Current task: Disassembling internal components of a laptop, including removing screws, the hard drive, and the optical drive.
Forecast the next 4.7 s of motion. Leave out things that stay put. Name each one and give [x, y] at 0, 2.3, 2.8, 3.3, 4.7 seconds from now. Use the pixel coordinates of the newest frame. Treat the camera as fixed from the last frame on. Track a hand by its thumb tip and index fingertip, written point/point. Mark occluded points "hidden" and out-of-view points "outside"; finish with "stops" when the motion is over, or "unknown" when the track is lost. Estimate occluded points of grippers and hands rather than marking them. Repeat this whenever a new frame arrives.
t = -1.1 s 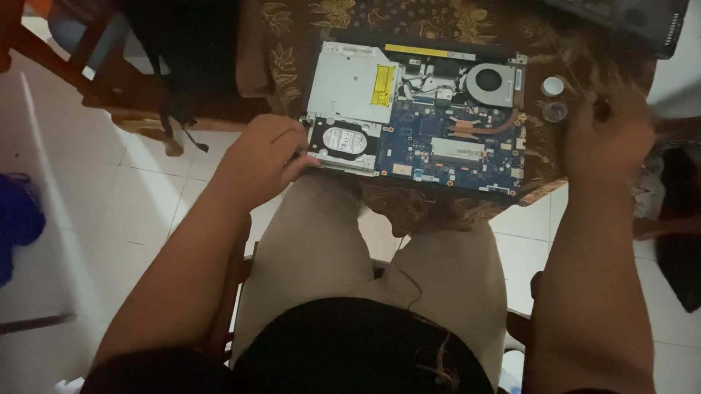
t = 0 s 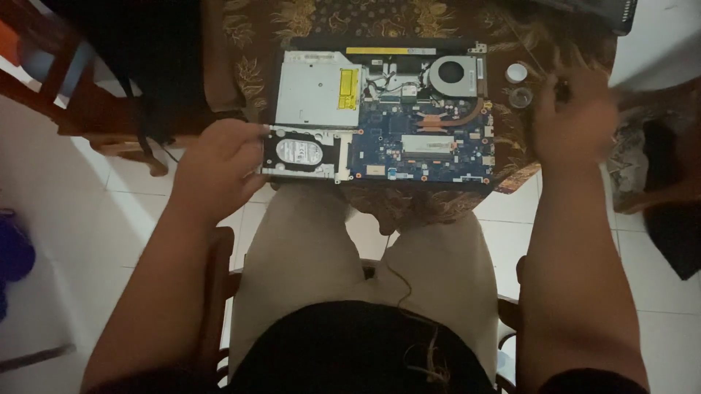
hard drive in metal bracket: [299, 153] [345, 237] [342, 248] [321, 237] [274, 200]
screwdriver with black and yellow handle: [548, 74] hidden hidden [618, 205] [513, 145]
left hand: [267, 169]/[259, 154] [364, 194]/[378, 80] [367, 216]/[348, 95] [347, 201]/[307, 76] [304, 169]/[232, 51]

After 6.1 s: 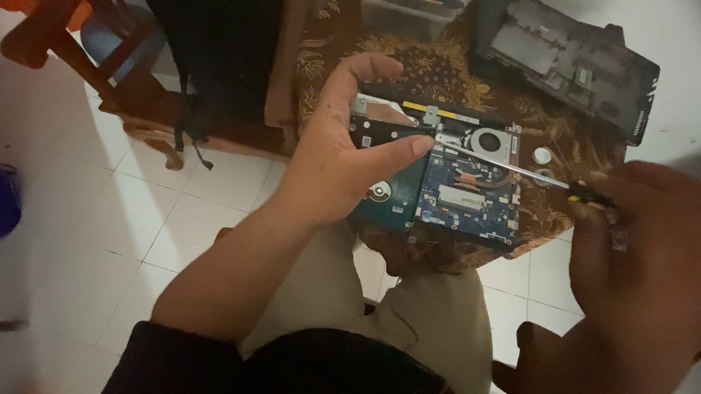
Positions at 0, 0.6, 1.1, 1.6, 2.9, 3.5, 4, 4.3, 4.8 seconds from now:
hard drive in metal bracket: [387, 178] [384, 174] [387, 170] [383, 162] [393, 169] [396, 169] [398, 214] [398, 211] [410, 191]
screwdriver with black and yellow handle: [544, 181] [540, 176] [528, 171] [506, 165] [497, 166] [496, 167] [439, 170] [452, 168] [540, 131]
left hand: [416, 151]/[394, 68] [413, 143]/[393, 70] [412, 135]/[393, 67] [402, 118]/[383, 62] [410, 114]/[420, 116] [412, 119]/[417, 116] [421, 177]/[422, 172] [416, 171]/[422, 169] [426, 167]/[427, 155]
right hand: [583, 205]/[598, 184] [572, 207]/[590, 180] [562, 211]/[568, 173] [538, 197]/[542, 173] [524, 189]/[518, 178] [522, 189]/[515, 175] [459, 191]/[457, 171] [463, 177]/[464, 164] [536, 148]/[536, 148]

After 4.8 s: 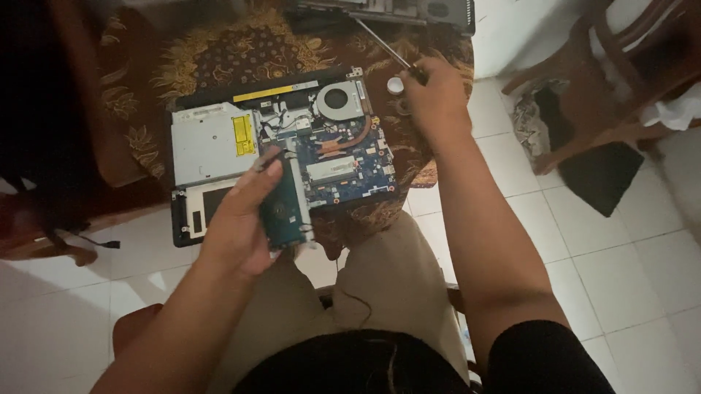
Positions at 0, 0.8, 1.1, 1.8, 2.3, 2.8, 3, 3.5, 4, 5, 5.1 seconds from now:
hard drive in metal bracket: [282, 199] [213, 148] [156, 138] [112, 176] [131, 178] [136, 174] [138, 174] stops
screwdriver with black and yellow handle: [402, 60] [389, 81] [385, 120] [390, 187] [387, 197] [387, 200] [389, 203] [390, 195] stops
left hand: [275, 173]/[287, 152] [212, 159]/[219, 111] [161, 171]/[134, 90] [155, 241]/[62, 83] [178, 242]/[66, 84] [176, 233]/[74, 82] [180, 232]/[75, 84] [180, 236]/[84, 82] stops
right hand: [406, 80]/[409, 79] [407, 125]/[408, 97] [419, 151]/[412, 104] [436, 220]/[441, 165] [443, 278]/[421, 215] [444, 255]/[425, 213] [445, 256]/[426, 214] [447, 267]/[426, 219] [443, 264]/[426, 224] [445, 260]/[421, 224] [444, 257]/[422, 223]

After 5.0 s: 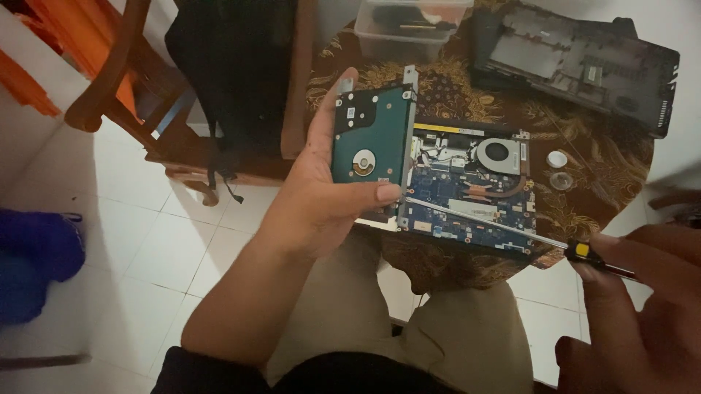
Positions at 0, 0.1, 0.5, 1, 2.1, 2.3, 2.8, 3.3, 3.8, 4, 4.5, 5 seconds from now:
hard drive in metal bracket: [371, 147] [371, 147] [372, 148] [374, 147] [373, 149] [372, 149] [372, 140] [371, 133] [363, 125] [366, 129] stops
screwdriver with black and yellow handle: [542, 239] [545, 240] [538, 241] [543, 235] [541, 236] [541, 237] [510, 196] [508, 197] [511, 199] [514, 198] [522, 204] [520, 200]
left hand: [386, 197]/[356, 75] [388, 197]/[356, 76] [388, 197]/[358, 76] [389, 196]/[359, 76] [387, 197]/[358, 79] [387, 197]/[356, 78] [392, 181]/[346, 77] [387, 175]/[351, 85] [387, 172]/[332, 65] [388, 175]/[329, 62] [391, 179]/[336, 66] [389, 176]/[342, 74]
right hand: [576, 319]/[579, 270] [576, 315]/[580, 271] [574, 311]/[578, 265] [576, 302]/[594, 255] [576, 300]/[589, 262] [577, 291]/[596, 243] [564, 234]/[558, 204] [551, 224]/[561, 184] [563, 216]/[556, 199] [559, 227]/[553, 190] [576, 229]/[568, 206] [580, 229]/[568, 201]

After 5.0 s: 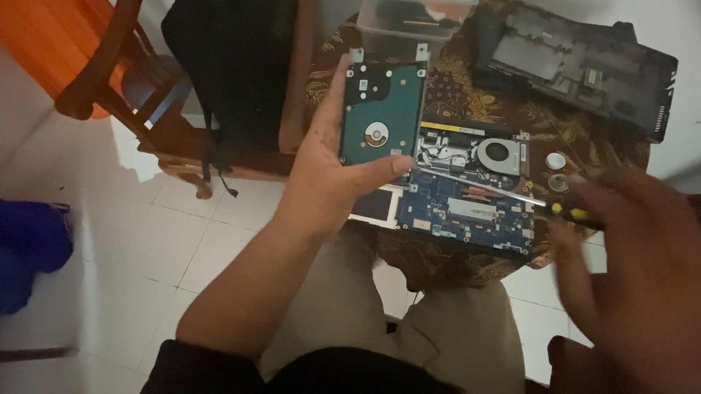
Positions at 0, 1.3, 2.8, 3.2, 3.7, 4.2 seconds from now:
hard drive in metal bracket: [381, 121] [386, 126] [386, 124] [395, 134] [402, 140] [431, 198]
screwdriver with black and yellow handle: [526, 199] [526, 203] [530, 189] [529, 187] [526, 186] [434, 215]
left hand: [400, 170]/[355, 61] [405, 170]/[362, 68] [396, 153]/[364, 84] [399, 151]/[407, 146] [410, 155]/[412, 153] [429, 201]/[432, 208]
right hand: [584, 230]/[574, 202] [564, 231]/[581, 195] [577, 220]/[587, 191] [572, 218]/[578, 186] [566, 214]/[570, 185] [462, 226]/[452, 200]

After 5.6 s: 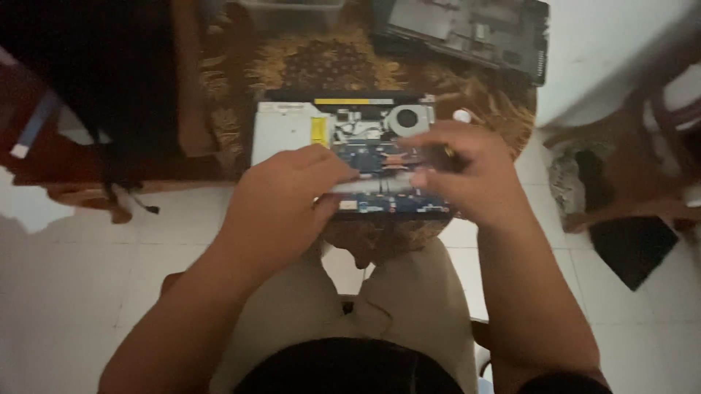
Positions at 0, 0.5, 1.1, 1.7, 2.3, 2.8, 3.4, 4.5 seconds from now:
hard drive in metal bracket: [356, 184] [343, 199] [325, 162] [305, 147] [303, 149] [300, 146] [268, 139] [269, 141]
screwdriver with black and yellow handle: [444, 153] [379, 247] [395, 220] [492, 199] [481, 202] [474, 199] [444, 187] [452, 186]
left hand: [330, 200]/[348, 176] [328, 205]/[334, 183] [364, 183]/[355, 165] [322, 197]/[315, 120] [321, 199]/[310, 119] [318, 197]/[303, 114] [306, 187]/[246, 92] [303, 195]/[248, 94]
right hand: [416, 183]/[410, 142] [384, 219]/[387, 197] [380, 202]/[387, 188] [529, 231]/[535, 194] [514, 261]/[511, 219] [511, 276]/[501, 220] [486, 208]/[485, 178] [495, 193]/[483, 180]

